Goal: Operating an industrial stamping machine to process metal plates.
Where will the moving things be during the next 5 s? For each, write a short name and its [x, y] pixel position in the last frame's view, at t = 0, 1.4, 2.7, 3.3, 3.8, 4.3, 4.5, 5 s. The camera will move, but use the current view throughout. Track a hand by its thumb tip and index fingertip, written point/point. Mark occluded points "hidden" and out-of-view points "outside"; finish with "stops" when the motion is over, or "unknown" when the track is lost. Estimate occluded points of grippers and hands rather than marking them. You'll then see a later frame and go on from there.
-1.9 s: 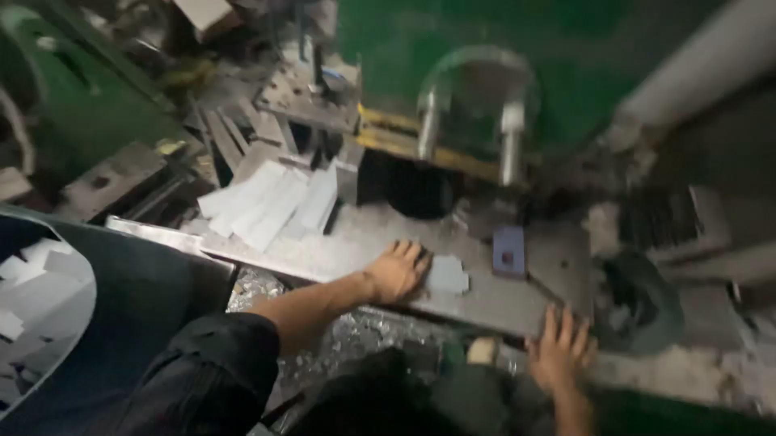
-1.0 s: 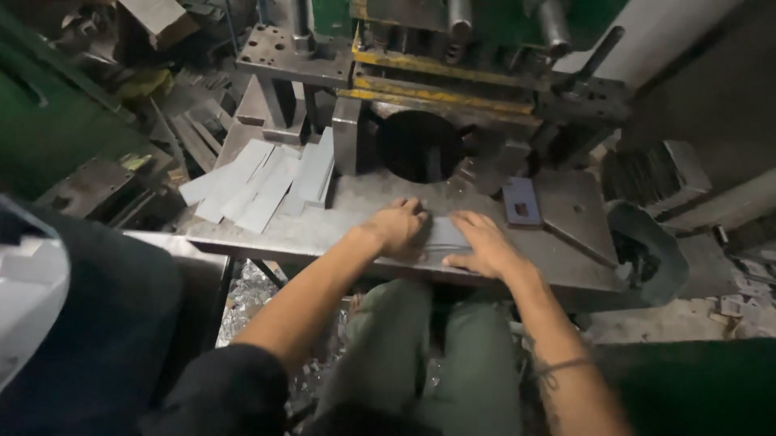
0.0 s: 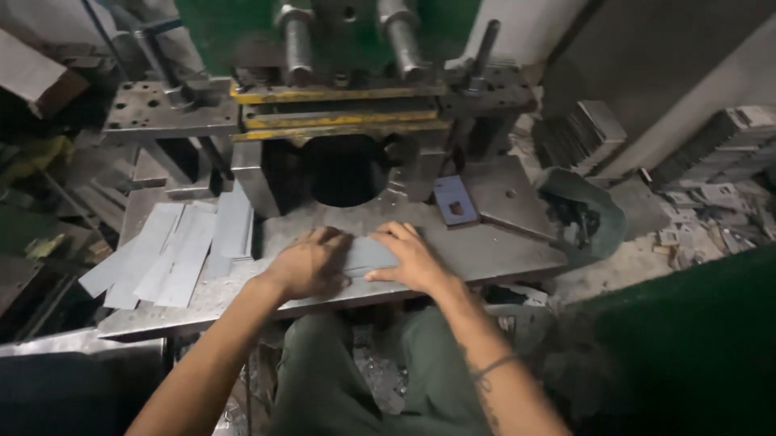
stack of notched grey metal plates: [365, 257] [353, 253] [342, 267] [354, 249] [354, 243] [355, 235] [344, 232] [334, 240]
loose pile of grey metal strips: [155, 256] [155, 256] [178, 245] [205, 237] [207, 228] [209, 219] [207, 213] [178, 207]
left hand: [340, 282]/[347, 240] [341, 275]/[334, 235] [200, 269]/[135, 240] [194, 259]/[190, 248] unknown
right hand: [367, 281]/[369, 240] [358, 274]/[365, 234] [354, 287]/[368, 245] [318, 241]/[320, 216] [190, 240]/[185, 205] [372, 253]/[379, 217] [362, 249]/[372, 208] [350, 261]/[359, 221]

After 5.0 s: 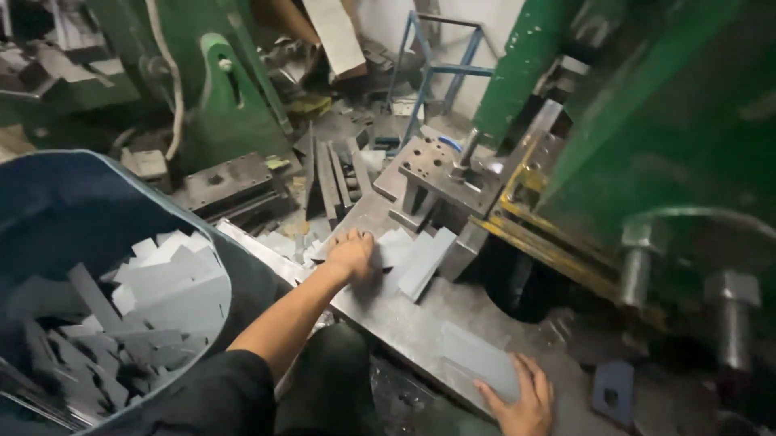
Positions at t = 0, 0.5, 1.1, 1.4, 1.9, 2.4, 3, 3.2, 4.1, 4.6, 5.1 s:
stack of notched grey metal plates: [481, 360] [439, 362] [497, 348] [502, 334] [519, 351] [553, 401] outside outside stops
bundle of grey metal strips: [427, 263] [427, 263] [427, 263] [419, 226] [420, 228] [413, 232] [403, 253] [401, 277] [431, 331] [428, 327] [439, 342]
loose pile of grey metal strips: [386, 248] [344, 249] [370, 229] [358, 289] stops
left hand: [368, 267]/[365, 244] [385, 270]/[393, 249] [372, 253]/[378, 228] [414, 256]/[403, 221] [412, 246]/[413, 247] [404, 255]/[396, 251] [392, 272]/[381, 267] [404, 292]/[399, 284] [410, 368]/[421, 325] [411, 358]/[415, 334] [428, 381]/[434, 366]
right hand: [479, 384]/[512, 358] [469, 363]/[504, 333] [473, 346]/[504, 327] [468, 341]/[502, 322] [464, 352]/[500, 334] [470, 364]/[507, 343] [476, 385]/[514, 361] [498, 386]/[530, 369] [425, 340]/[461, 308] [419, 334]/[442, 299] [431, 330]/[457, 308]

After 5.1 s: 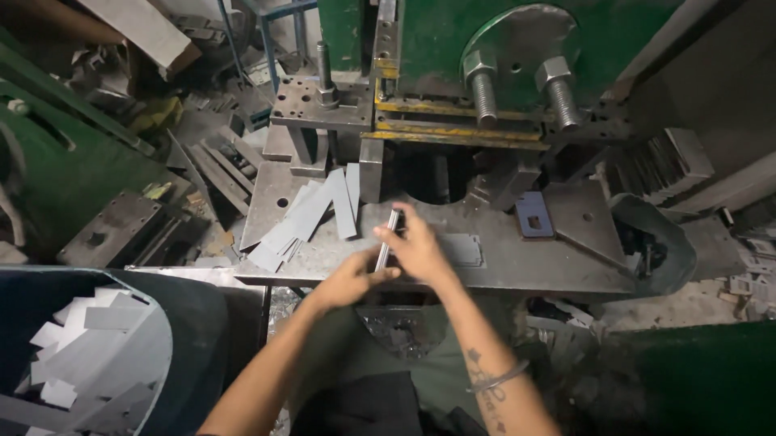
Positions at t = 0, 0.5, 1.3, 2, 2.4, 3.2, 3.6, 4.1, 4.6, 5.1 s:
bundle of grey metal strips: [388, 240] [386, 242] [350, 262] [354, 261] [355, 261] [350, 259] [352, 261] [335, 246] [342, 242] [336, 248]
grey metal strip: hidden [398, 231] [442, 128] [440, 127] [440, 126] [436, 126] [438, 154] [440, 196] [434, 242] [434, 242]
grey metal strip: hidden hidden hidden hidden hidden hidden hidden [353, 246] [367, 246] [450, 143]
left hand: [393, 275]/[394, 262] [411, 246]/[398, 247] [365, 261]/[362, 268] [371, 260]/[364, 267] [363, 250]/[363, 265] [366, 256]/[361, 264] [370, 259]/[362, 263] [355, 244]/[347, 246] [366, 252]/[351, 256] [353, 246]/[354, 247]
right hand: [378, 234]/[393, 206] [411, 235]/[412, 230] [456, 137]/[466, 136] [457, 131]/[458, 137] [457, 131]/[461, 137] [453, 130]/[457, 136] [454, 141]/[468, 139] [443, 204]/[446, 212] [380, 242]/[385, 243] [454, 150]/[461, 154]

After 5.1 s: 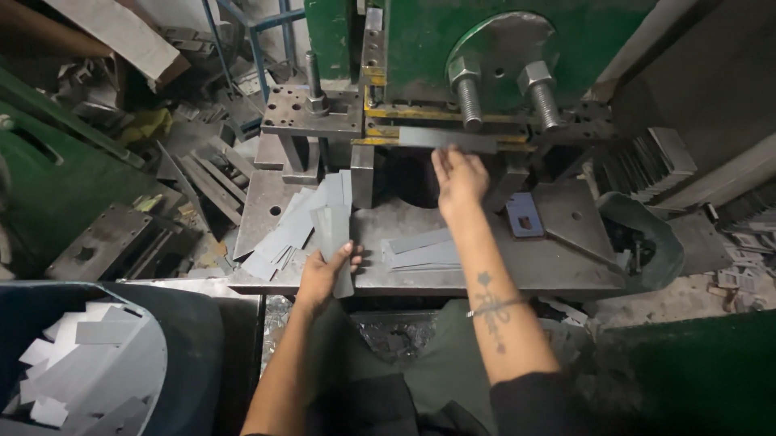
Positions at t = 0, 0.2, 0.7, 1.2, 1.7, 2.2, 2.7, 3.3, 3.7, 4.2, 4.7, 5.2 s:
bundle of grey metal strips: [335, 246] [334, 245] [333, 242] [333, 246] [339, 244] [344, 240] [350, 239] stops
grey metal strip: [446, 140] [435, 129] [440, 127] [446, 129] [453, 131] [431, 236] [421, 236] [421, 236] [421, 236] [421, 236] [421, 236] hidden
grey metal strip: hidden hidden hidden hidden hidden [369, 244] [441, 183] [437, 130] [436, 121] [439, 116] [438, 165] [437, 216]
left hand: [352, 244]/[353, 245] [350, 244]/[352, 245] [352, 243]/[351, 247] [353, 236]/[351, 249] [360, 247]/[352, 253] [372, 250]/[357, 257] [366, 235]/[366, 236] [369, 237]/[367, 239] [377, 233]/[370, 246] [369, 229]/[365, 234] [372, 229]/[366, 234] [377, 232]/[370, 239]
right hand: [451, 148]/[458, 151] [454, 140]/[455, 139] [458, 134]/[458, 138] [460, 141]/[467, 140] [462, 138]/[465, 138] [430, 239]/[430, 246] [451, 191]/[459, 196] [448, 134]/[449, 139] [454, 125]/[462, 136] [456, 122]/[463, 135] [448, 120]/[455, 126] [442, 221]/[440, 225]

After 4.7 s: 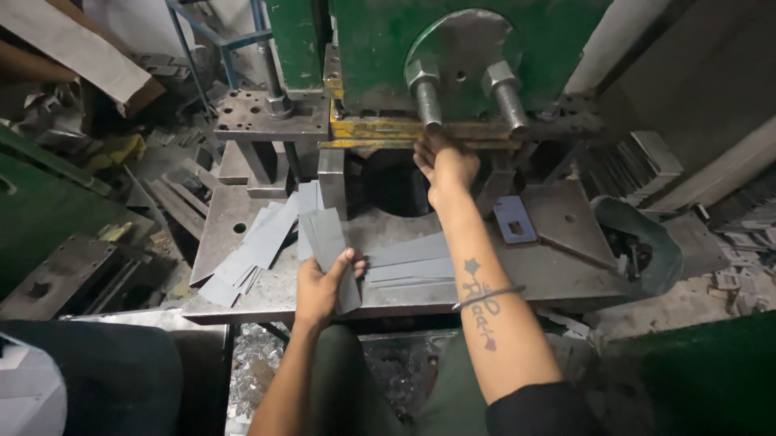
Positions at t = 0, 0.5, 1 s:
stack of notched grey metal plates: [410, 266] [410, 266] [420, 279]
grey metal strip: [424, 177] [427, 230] [411, 253]
right hand: [430, 132]/[438, 137] [433, 235]/[432, 239] [425, 253]/[439, 244]

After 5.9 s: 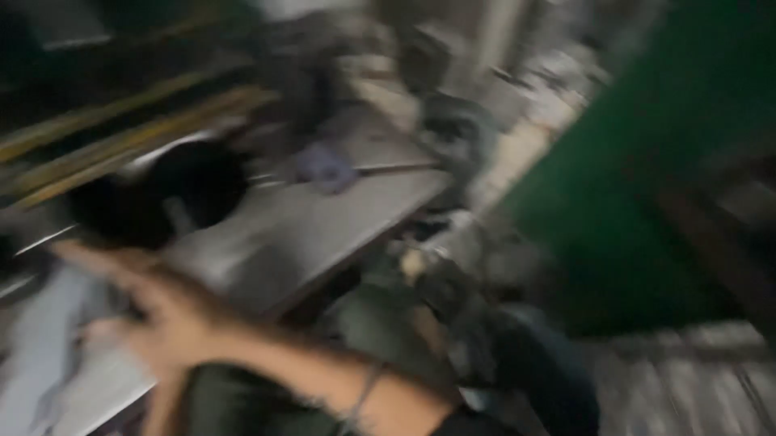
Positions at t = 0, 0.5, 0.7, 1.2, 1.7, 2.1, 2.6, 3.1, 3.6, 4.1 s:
bundle of grey metal strips: hidden [291, 269] [272, 283] [211, 305] [213, 308] [183, 332] [163, 331] [163, 325] [142, 333] [137, 331]
grey metal strip: hidden hidden hidden hidden hidden [201, 311] [190, 191] [124, 150] [123, 146] hidden
left hand: [374, 306]/[360, 280] [317, 284]/[301, 268] [302, 287]/[289, 274] [228, 298]/[238, 297] [219, 317]/[238, 299] [200, 329]/[201, 331] [195, 319]/[191, 328] [205, 314]/[202, 325] [181, 319]/[179, 329] [174, 317]/[173, 329]
right hand: [136, 344]/[113, 253] [241, 267]/[243, 205] [227, 288]/[232, 282] [170, 321]/[150, 307] [180, 284]/[177, 269] [209, 293]/[214, 289] [205, 188]/[221, 187] [142, 146]/[149, 148] [137, 138]/[155, 143] [153, 136]/[168, 132]

